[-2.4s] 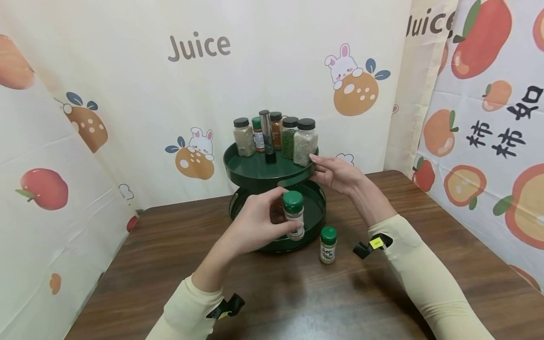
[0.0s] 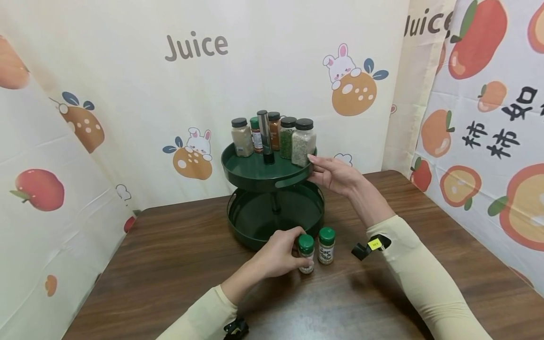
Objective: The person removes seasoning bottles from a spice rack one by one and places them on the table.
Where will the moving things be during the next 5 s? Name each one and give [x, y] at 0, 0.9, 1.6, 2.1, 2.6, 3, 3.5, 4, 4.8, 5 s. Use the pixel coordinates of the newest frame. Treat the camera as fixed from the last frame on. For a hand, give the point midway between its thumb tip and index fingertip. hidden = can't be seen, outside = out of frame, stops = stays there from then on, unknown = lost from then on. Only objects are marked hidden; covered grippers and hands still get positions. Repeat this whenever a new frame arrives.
right hand: [307, 157] [307, 161] [312, 153] [308, 159] [304, 162] [308, 155] [316, 150] [314, 151] [309, 160] [307, 162]

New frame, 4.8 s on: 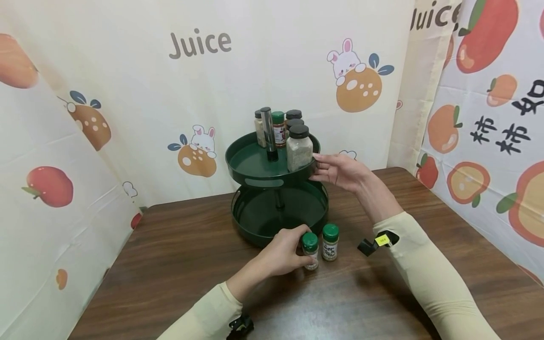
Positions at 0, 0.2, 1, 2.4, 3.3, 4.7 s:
left hand: [316, 253] [316, 253] [316, 254] [316, 254] [315, 254] [317, 238]

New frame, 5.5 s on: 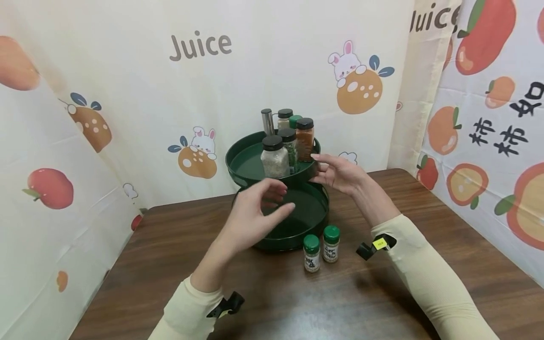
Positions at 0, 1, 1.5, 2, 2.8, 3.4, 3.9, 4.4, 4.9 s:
black-capped jar of white seasoning: [275, 158] [275, 158] [274, 157] [274, 158] [275, 156] [271, 154] [264, 147] [264, 148] [264, 162]
left hand: [291, 199] [264, 148] [272, 145] [279, 144] [280, 146] [276, 142] [268, 131] [267, 133] [269, 148]

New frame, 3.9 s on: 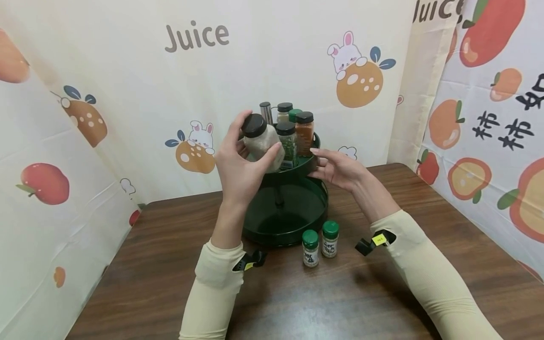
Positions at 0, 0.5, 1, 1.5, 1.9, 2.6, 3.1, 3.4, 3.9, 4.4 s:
black-capped jar of white seasoning: [263, 143] [263, 144] [263, 157] [264, 182] [269, 204] [278, 234] [280, 245] [283, 249] [285, 251] [286, 253]
left hand: [266, 126] [266, 128] [268, 143] [271, 170] [275, 194] [287, 227] [287, 239] [291, 244] [293, 248] [294, 249]

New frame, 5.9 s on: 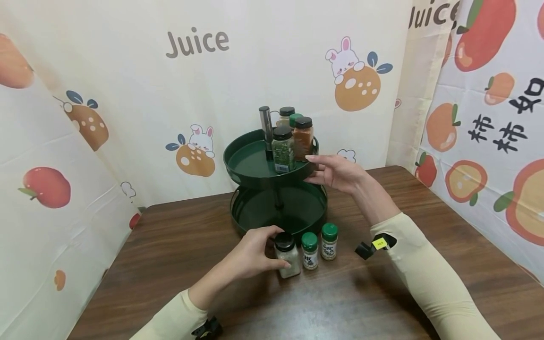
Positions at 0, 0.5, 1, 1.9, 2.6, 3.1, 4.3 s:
left hand: [289, 253] [289, 253] [289, 253] [289, 254] [290, 254] [290, 253] [286, 235]
right hand: [307, 156] [313, 148] [316, 148] [312, 153] stops

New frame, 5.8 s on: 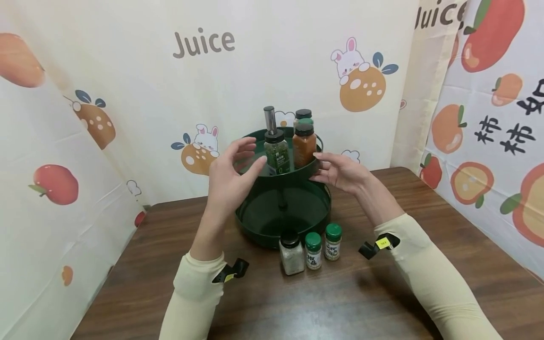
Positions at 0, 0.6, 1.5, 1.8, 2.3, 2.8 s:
left hand: [260, 149] [265, 136] [278, 139] [280, 140] [279, 144] [279, 147]

